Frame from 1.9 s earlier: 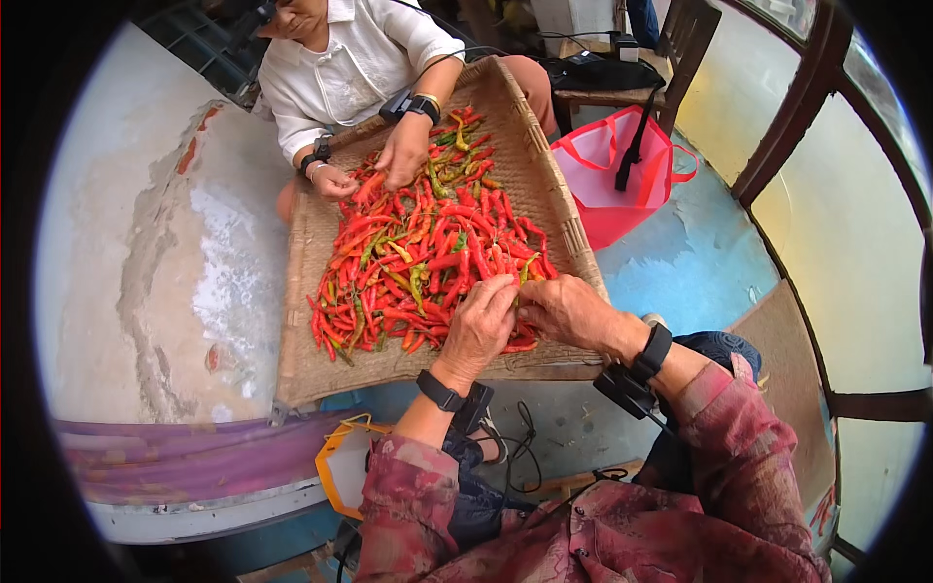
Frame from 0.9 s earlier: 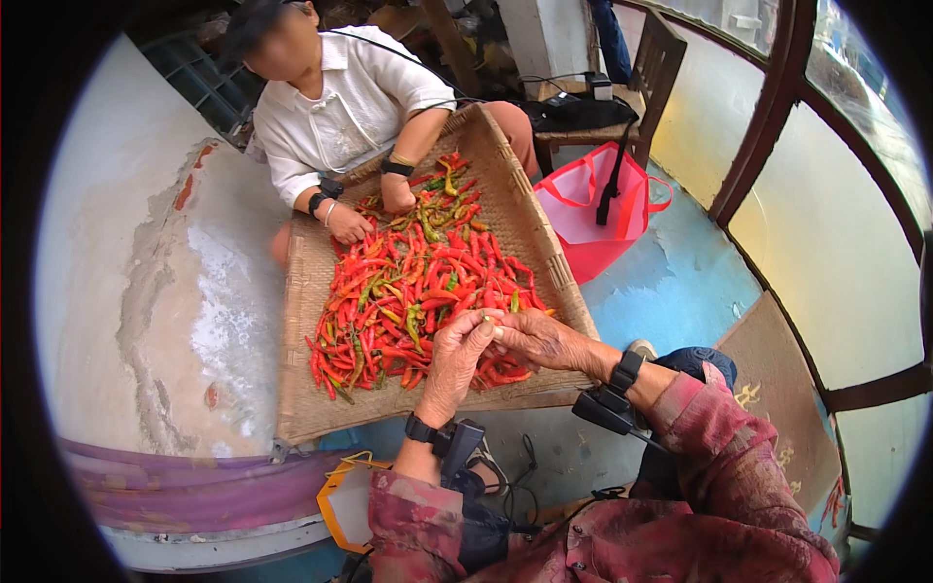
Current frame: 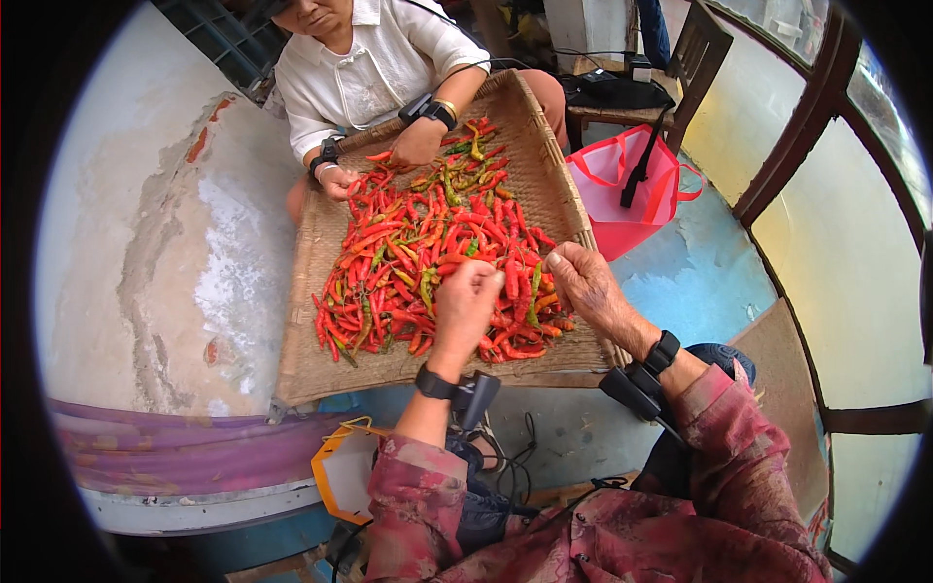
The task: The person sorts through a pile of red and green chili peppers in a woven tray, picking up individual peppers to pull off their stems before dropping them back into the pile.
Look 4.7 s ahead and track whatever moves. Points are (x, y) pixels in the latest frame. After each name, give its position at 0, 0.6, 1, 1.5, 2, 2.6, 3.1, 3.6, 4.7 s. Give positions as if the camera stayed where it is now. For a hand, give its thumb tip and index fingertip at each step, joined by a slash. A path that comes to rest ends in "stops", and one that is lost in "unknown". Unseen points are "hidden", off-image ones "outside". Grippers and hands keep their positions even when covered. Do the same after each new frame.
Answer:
red chili pepper: hidden hidden hidden hidden (487, 255) (511, 269) (515, 278) (515, 275) (401, 253)
left hand: (494, 273)/(488, 265) (500, 286)/(493, 270) (487, 289)/(484, 280) (402, 262)/(386, 247) (492, 265)/(482, 247) (519, 280)/(510, 262) (506, 276)/(511, 271) (506, 282)/(526, 275) (370, 252)/(383, 251)
right hand: (552, 254)/(552, 277) (534, 290)/(525, 258) (517, 294)/(513, 276) (556, 240)/(559, 239) (542, 260)/(546, 254) (524, 286)/(520, 273) (510, 297)/(515, 283) (515, 288)/(516, 317) (513, 324)/(529, 339)

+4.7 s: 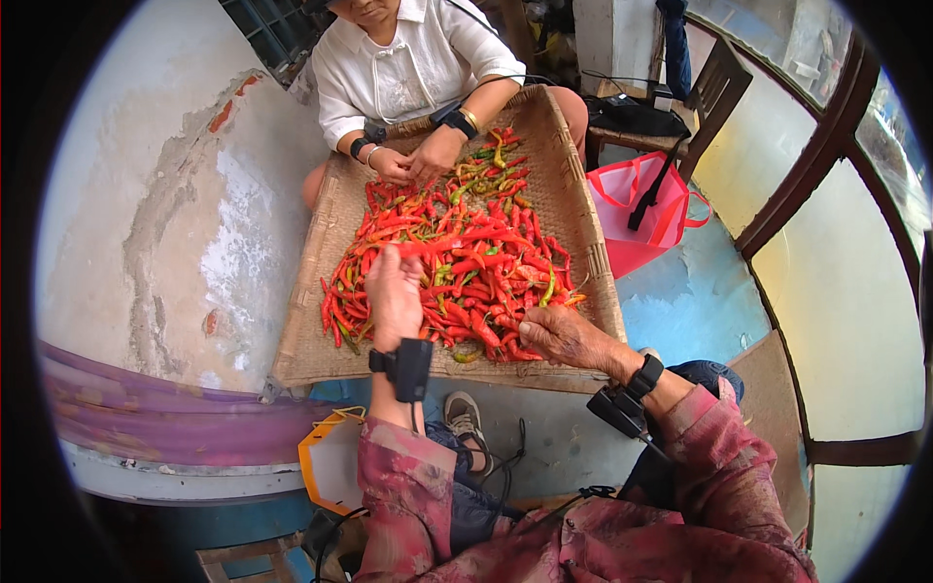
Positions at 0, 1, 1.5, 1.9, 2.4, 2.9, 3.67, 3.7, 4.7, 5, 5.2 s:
orange-red chili pepper: hidden hidden (523, 279) (545, 282) (524, 292) (487, 293) hidden hidden hidden hidden hidden
long red chili pepper: hidden hidden hidden hidden hidden hidden (515, 305) (517, 301) (481, 277) hidden hidden
left hand: (385, 245)/(397, 246) (495, 283)/(491, 265) (508, 288)/(505, 265) (534, 313)/(541, 292) (524, 297)/(529, 299) (464, 269)/(470, 285) (505, 316)/(501, 300) (505, 316)/(501, 300) (439, 254)/(447, 266) (448, 249)/(437, 236) (485, 242)/(491, 212)
right hand: (520, 328)/(533, 344) (528, 341)/(530, 340) (544, 283)/(537, 292) (557, 263)/(549, 275) (526, 308)/(529, 311) (506, 313)/(513, 318) (538, 310)/(543, 308) (539, 312)/(543, 308) (526, 315)/(543, 322) (534, 323)/(546, 324) (535, 328)/(544, 323)

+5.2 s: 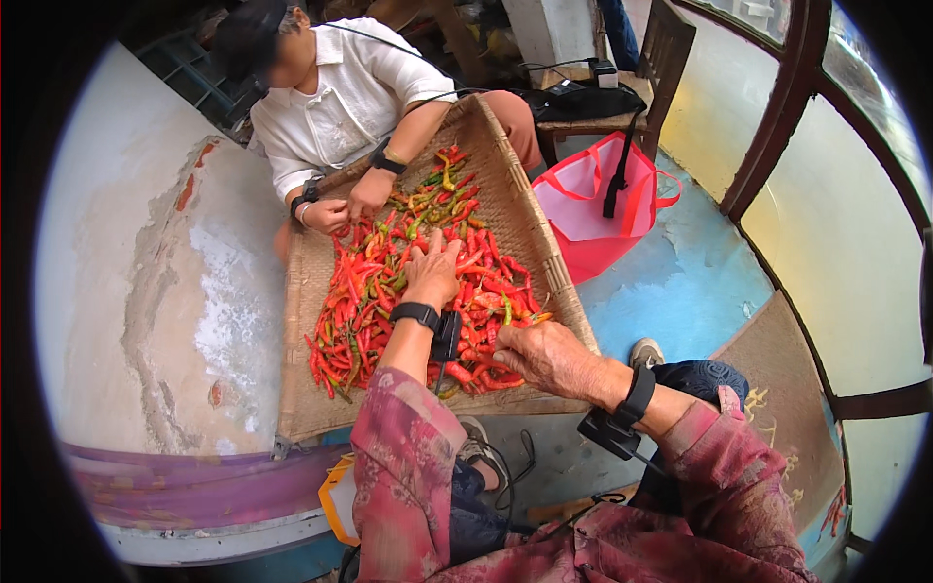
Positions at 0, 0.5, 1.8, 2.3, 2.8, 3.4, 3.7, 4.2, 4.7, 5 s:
long red chili pepper: hidden (466, 290) (462, 312) (457, 307) (460, 314) (454, 312) (458, 313) (461, 320) (443, 339) (349, 287)
left hand: (449, 269)/(449, 238) (439, 297)/(442, 273) (435, 316)/(438, 306) (465, 324)/(473, 318) (467, 334)/(469, 328) (471, 327)/(485, 318) (470, 325)/(481, 326) (442, 319)/(456, 308) (416, 317)/(432, 324) (334, 310)/(357, 303)
right hand: (500, 357)/(510, 349) (502, 355)/(512, 347) (493, 301)/(500, 274) (479, 333)/(478, 311) (473, 346)/(480, 338) (478, 328)/(480, 345) (477, 331)/(486, 353) (475, 343)/(486, 363) (469, 359)/(482, 373) (479, 367)/(497, 372)

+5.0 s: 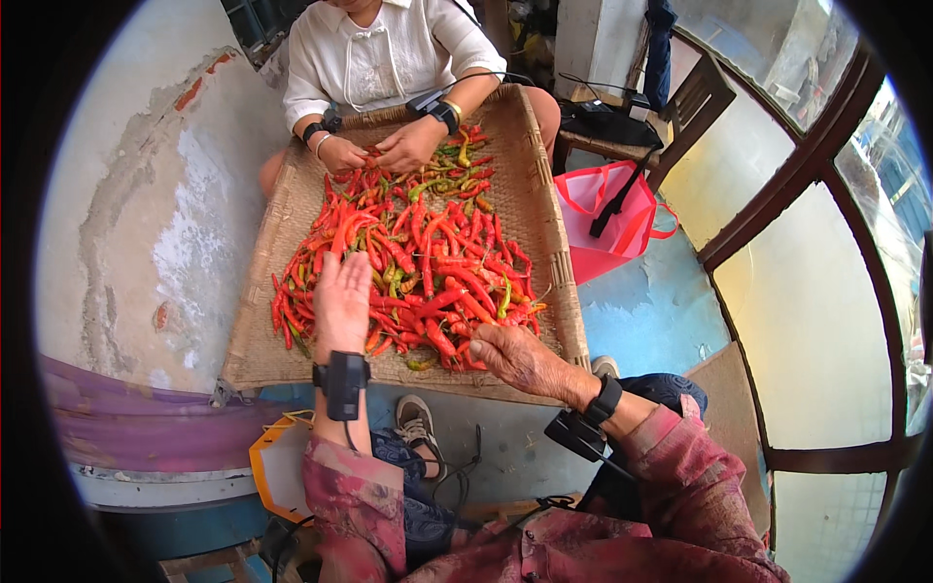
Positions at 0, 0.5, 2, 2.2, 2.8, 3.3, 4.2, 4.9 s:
red chili pepper: hidden hidden (462, 296) (468, 302) (479, 309) (335, 231) hidden hidden
left hand: (324, 252)/(347, 252) (467, 303)/(462, 287) (460, 299)/(464, 307) (464, 292)/(465, 305) (476, 298)/(480, 307) (325, 244)/(343, 244) (473, 293)/(469, 283) (496, 301)/(508, 290)
right hand: (471, 344)/(484, 354) (487, 355)/(494, 355) (461, 325)/(466, 326) (467, 323)/(473, 324) (485, 328)/(490, 331) (486, 331)/(497, 339) (516, 308)/(514, 272) (507, 293)/(494, 327)

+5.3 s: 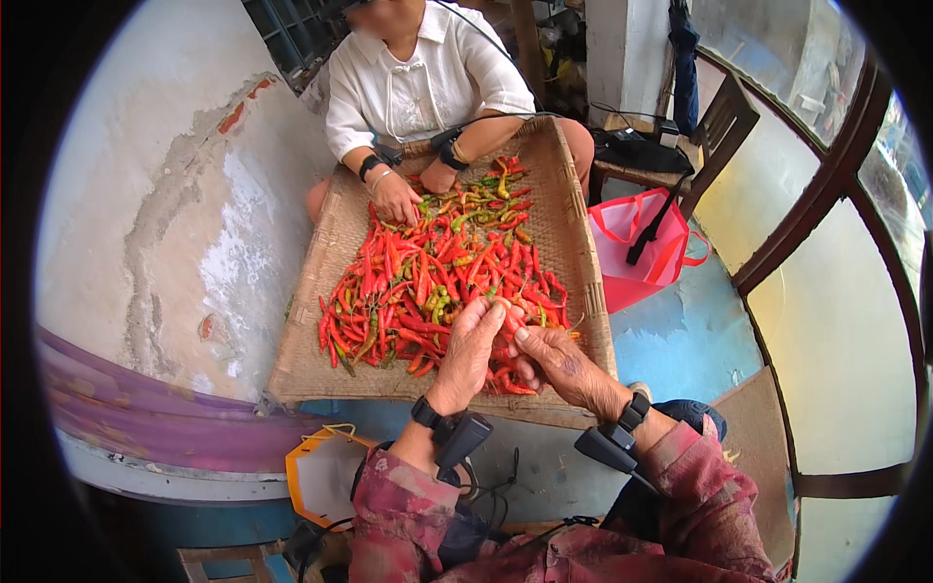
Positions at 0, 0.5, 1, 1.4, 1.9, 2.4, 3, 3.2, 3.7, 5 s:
red chili pepper: hidden hidden (470, 293) (514, 309) (531, 311) (522, 323) (509, 321) (503, 327) hidden hidden
left hand: (499, 303)/(510, 307) (433, 277)/(435, 278) (463, 304)/(450, 299) (516, 326)/(514, 318) (519, 326)/(524, 313) (520, 323)/(533, 322) (503, 309)/(510, 322) (493, 302)/(499, 316) (458, 276)/(463, 273) (423, 273)/(426, 267)
right hand: (522, 326)/(515, 356) (545, 313)/(538, 336) (526, 335)/(531, 353) (537, 321)/(538, 293) (530, 332)/(531, 337) (531, 325)/(518, 348) (514, 333)/(512, 358) (514, 342)/(514, 366) (522, 362)/(530, 378) (526, 347)/(537, 356)

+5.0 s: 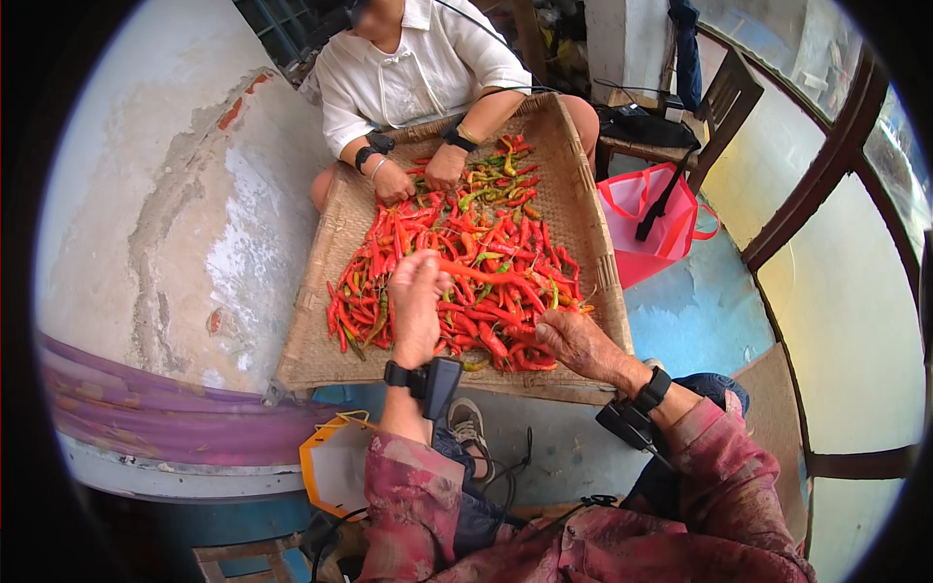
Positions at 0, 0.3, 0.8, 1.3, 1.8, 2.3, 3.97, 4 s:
curved red chili pepper: hidden hidden (531, 278) (538, 297) (409, 240) hidden hidden hidden
green chili pepper: hidden hidden hidden hidden hidden (499, 271) (538, 299) (536, 292)
left hand: (429, 258)/(432, 252) (480, 267)/(472, 249) (522, 286)/(521, 270) (526, 298)/(520, 289) (395, 252)/(379, 244) (495, 285)/(490, 267) (528, 299)/(515, 306) (526, 296)/(513, 302)
right hand: (537, 329)/(548, 337) (546, 334)/(553, 338) (557, 302)/(558, 268) (549, 311)/(558, 302) (571, 294)/(582, 299) (564, 304)/(574, 305) (578, 309)/(584, 307) (574, 310)/(580, 308)

